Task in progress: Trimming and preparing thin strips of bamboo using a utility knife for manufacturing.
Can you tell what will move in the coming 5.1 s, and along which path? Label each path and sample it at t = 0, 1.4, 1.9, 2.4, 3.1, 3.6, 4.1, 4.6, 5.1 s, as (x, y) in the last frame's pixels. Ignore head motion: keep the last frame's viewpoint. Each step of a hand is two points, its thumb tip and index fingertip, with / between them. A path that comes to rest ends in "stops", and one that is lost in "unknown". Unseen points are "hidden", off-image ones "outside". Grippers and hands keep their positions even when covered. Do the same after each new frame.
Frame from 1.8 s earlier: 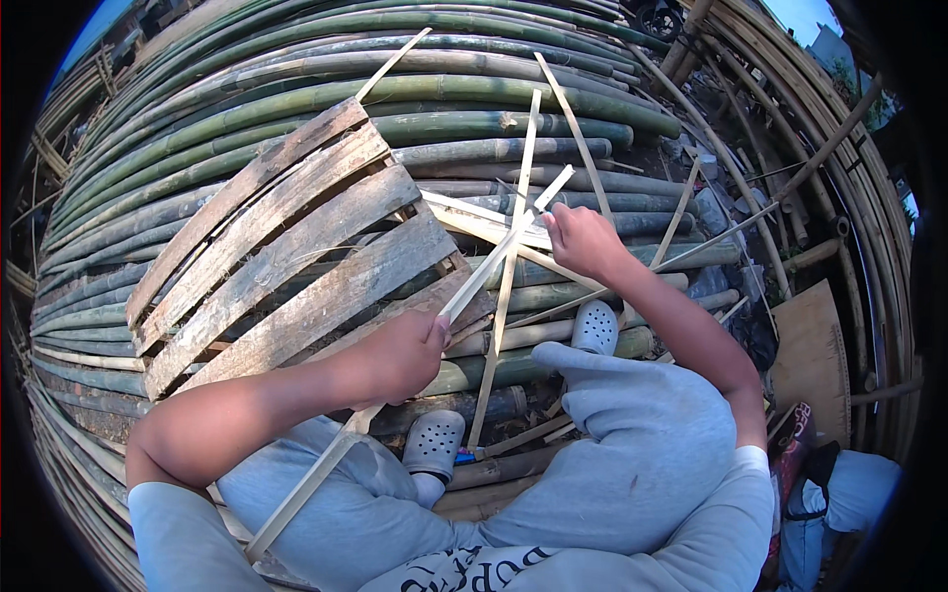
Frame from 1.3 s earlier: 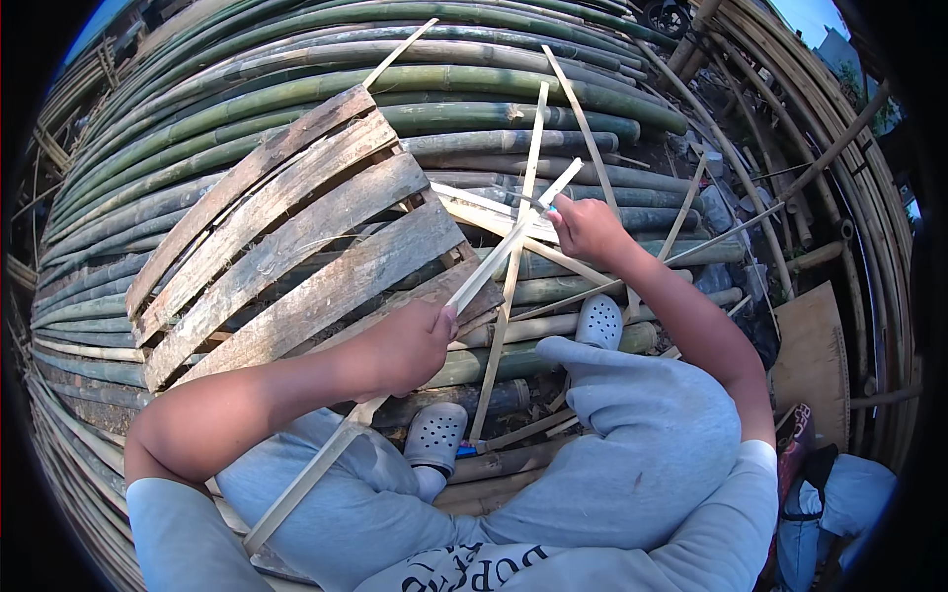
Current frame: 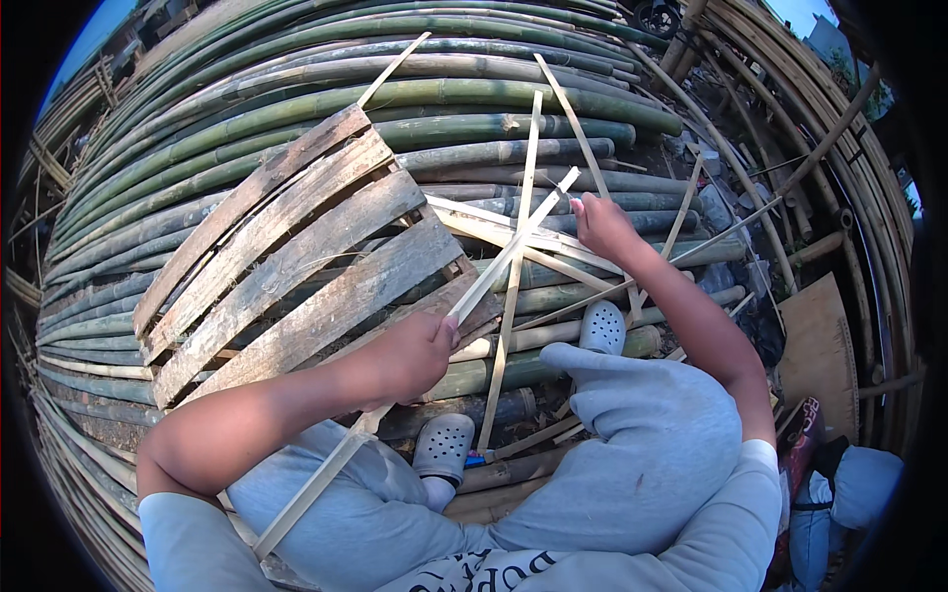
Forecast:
blue-handled knife: (572, 200) (559, 203) (577, 193) (582, 201) (556, 214) (550, 202) (574, 198) (511, 237) (586, 193)
right hand: (564, 210)/(577, 220) (560, 221)/(572, 224) (571, 212)/(584, 215) (571, 214)/(586, 218) (574, 203)/(588, 209) (571, 205)/(585, 209) (569, 212)/(583, 218) (533, 234)/(551, 229) (582, 206)/(597, 215)

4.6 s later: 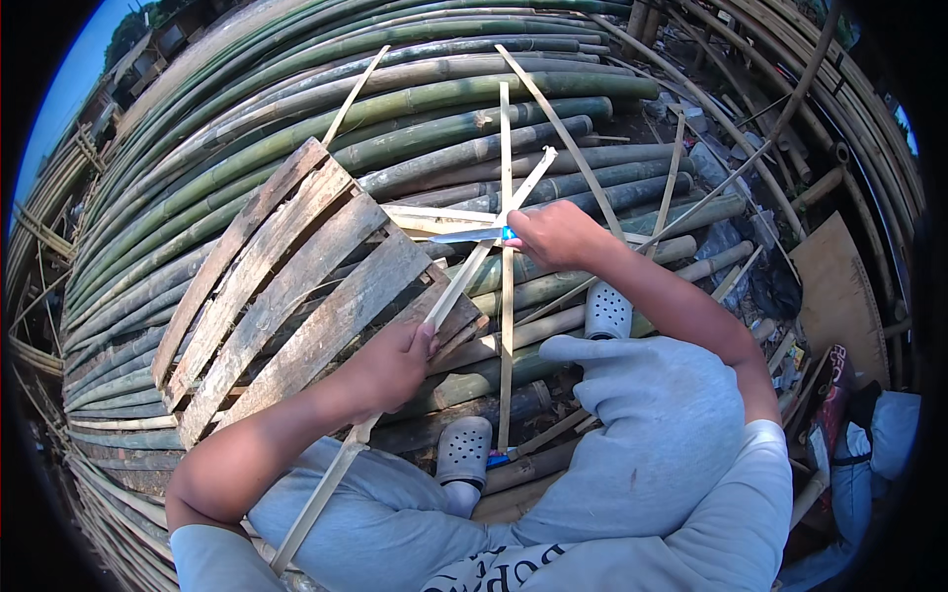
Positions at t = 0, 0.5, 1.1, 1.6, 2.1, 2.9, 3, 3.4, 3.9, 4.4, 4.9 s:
blue-handled knife: (498, 232) (569, 174) (537, 179) (576, 170) (508, 233) (507, 220) (554, 197) (509, 209) (506, 216) (512, 211) (536, 197)
right hand: (519, 226)/(538, 218) (566, 188)/(584, 194) (544, 197)/(557, 194) (578, 181)/(590, 186) (519, 246)/(528, 242) (526, 230)/(544, 226) (548, 209)/(564, 210) (524, 218)/(543, 217) (523, 218)/(542, 216) (528, 212)/(546, 211) (546, 205)/(562, 205)

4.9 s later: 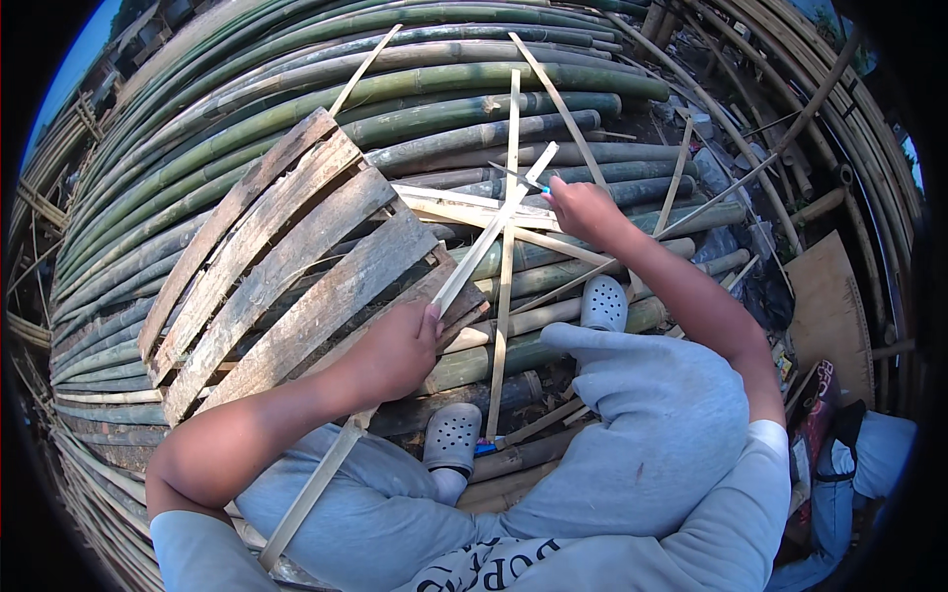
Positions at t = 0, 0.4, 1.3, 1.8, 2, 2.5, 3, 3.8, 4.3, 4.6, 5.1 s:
blue-handled knife: (539, 186) (525, 186) (548, 181) (545, 188) (549, 191) (519, 209) (513, 221) (511, 242) (531, 192) (509, 226) (495, 239)
left hand: (441, 302)/(429, 337) (441, 301)/(428, 338) (446, 308)/(432, 344) (449, 305)/(435, 340) (450, 307)/(436, 347) (442, 298)/(430, 329) (439, 298)/(454, 335) (444, 299)/(437, 341) (446, 308)/(430, 349) (443, 307)/(431, 341) (443, 297)/(429, 339)
right hand: (549, 195)/(565, 197) (538, 192)/(553, 195) (556, 192)/(570, 197) (554, 196)/(567, 202) (552, 199)/(564, 208) (526, 216)/(541, 222) (528, 224)/(539, 234) (521, 245)/(541, 250) (529, 205)/(547, 219) (515, 236)/(536, 241) (500, 241)/(524, 244)

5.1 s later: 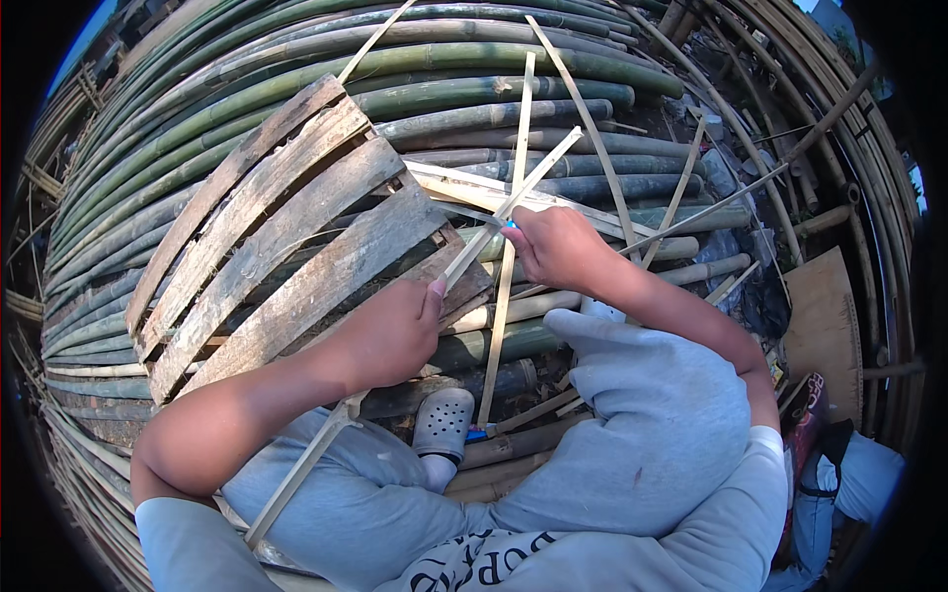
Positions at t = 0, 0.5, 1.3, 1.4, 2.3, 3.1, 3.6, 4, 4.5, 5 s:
long thin bamboo strip: (437, 290) (442, 288) (439, 291) (447, 286) (421, 277) (443, 296) (450, 294) (448, 291) stops
blue-handled knife: (502, 222) (547, 172) (547, 159) (576, 147) (508, 210) (492, 238) (525, 218) (516, 221) (514, 206) (533, 186)
left hand: (448, 281)/(429, 324) (446, 285)/(428, 324) (445, 285)/(427, 319) (450, 284)/(431, 318) (437, 268)/(421, 308) (452, 289)/(442, 340) (457, 288)/(448, 334) (458, 284)/(445, 325) (461, 278)/(450, 325) (464, 278)/(451, 319)
right hand: (508, 224)/(532, 229) (549, 182)/(568, 200) (554, 168)/(570, 188) (570, 159)/(583, 180) (516, 221)/(530, 230) (501, 245)/(522, 250) (529, 230)/(552, 243) (527, 229)/(549, 242) (527, 216)/(547, 229) (535, 196)/(554, 209)

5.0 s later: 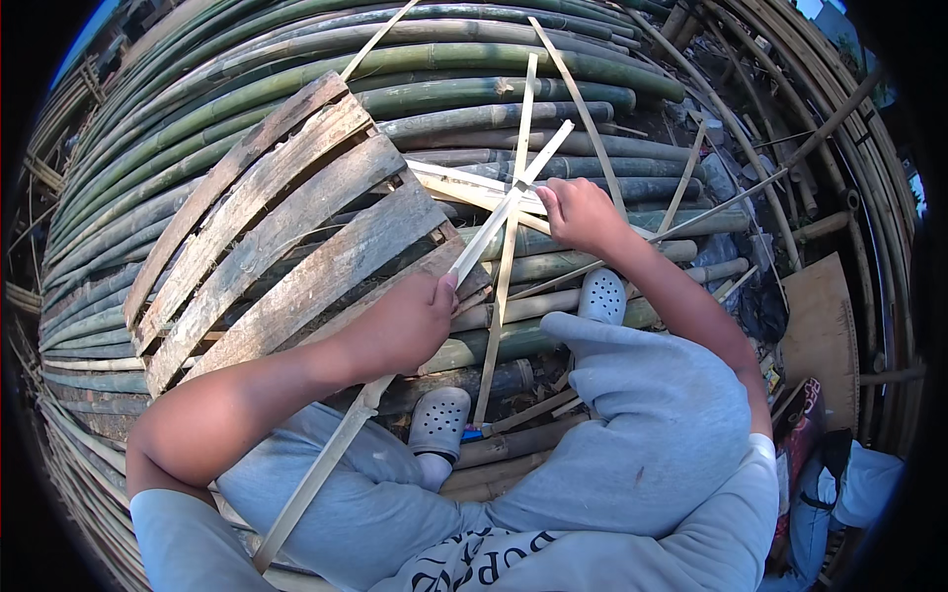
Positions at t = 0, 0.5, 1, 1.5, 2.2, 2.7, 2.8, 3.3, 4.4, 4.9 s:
long thin bamboo strip: (449, 283) (445, 287) (446, 286) (446, 279) (444, 284) (437, 285) (437, 285) (431, 281) (422, 315) (355, 312)
blue-handled knife: (533, 186) (505, 217) (548, 172) (507, 191) (577, 150) (530, 168) (519, 184) (546, 177) (847, 454) (843, 343)
left hand: (462, 276)/(449, 317) (453, 281)/(441, 318) (457, 282)/(443, 320) (451, 275)/(441, 321) (449, 279)/(431, 311) (443, 282)/(426, 316) (443, 282)/(424, 316) (438, 281)/(416, 300) (440, 309)/(455, 337) (376, 290)/(393, 301)
right hand: (535, 196)/(554, 210) (517, 212)/(541, 221) (549, 185)/(565, 205) (514, 199)/(533, 214) (569, 158)/(583, 181) (540, 174)/(551, 194) (532, 183)/(544, 202) (554, 178)/(562, 206) (858, 471)/(833, 478) (855, 383)/(844, 395)

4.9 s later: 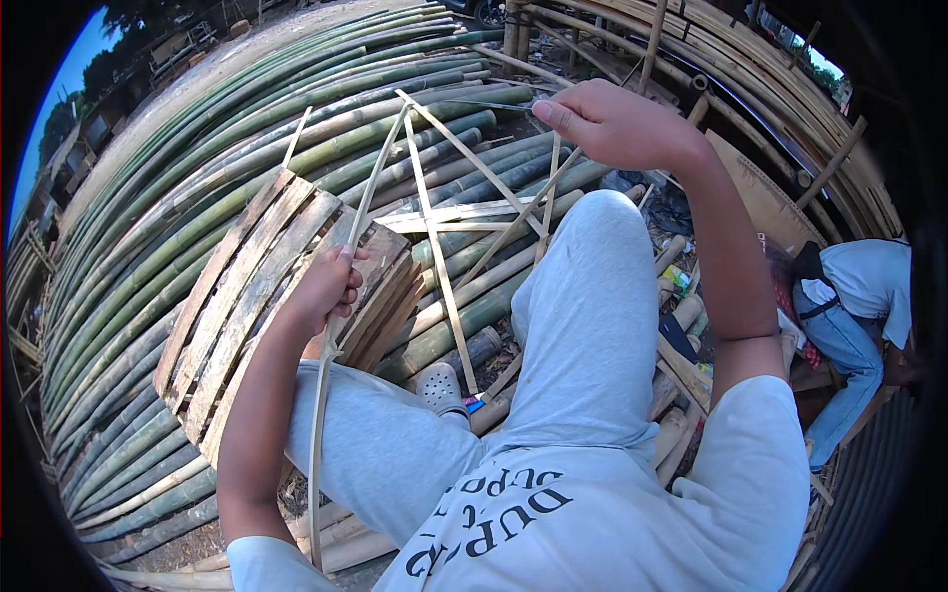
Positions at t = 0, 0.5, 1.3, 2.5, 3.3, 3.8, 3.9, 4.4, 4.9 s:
long thin bamboo strip: (342, 268) (341, 261) (361, 253) (390, 286) (401, 300) (411, 270) (399, 265) (348, 242) (389, 244)
blue-handled knife: (524, 108) (459, 114) (466, 187) (447, 169) (420, 225) (445, 218) (447, 208) (441, 200) (442, 199)
left hand: (350, 246)/(362, 258) (348, 241)/(355, 261) (362, 257)/(380, 270) (389, 288)/(413, 298) (409, 313)/(423, 330) (406, 289)/(424, 309) (391, 276)/(408, 301) (357, 239)/(354, 238) (386, 252)/(379, 250)
right hand: (538, 110)/(586, 129) (471, 112)/(513, 134) (470, 185)/(493, 188) (444, 175)/(464, 188) (430, 226)/(440, 224) (447, 222)/(457, 223) (446, 215)/(450, 212) (442, 207)/(437, 187) (440, 203)/(434, 179)

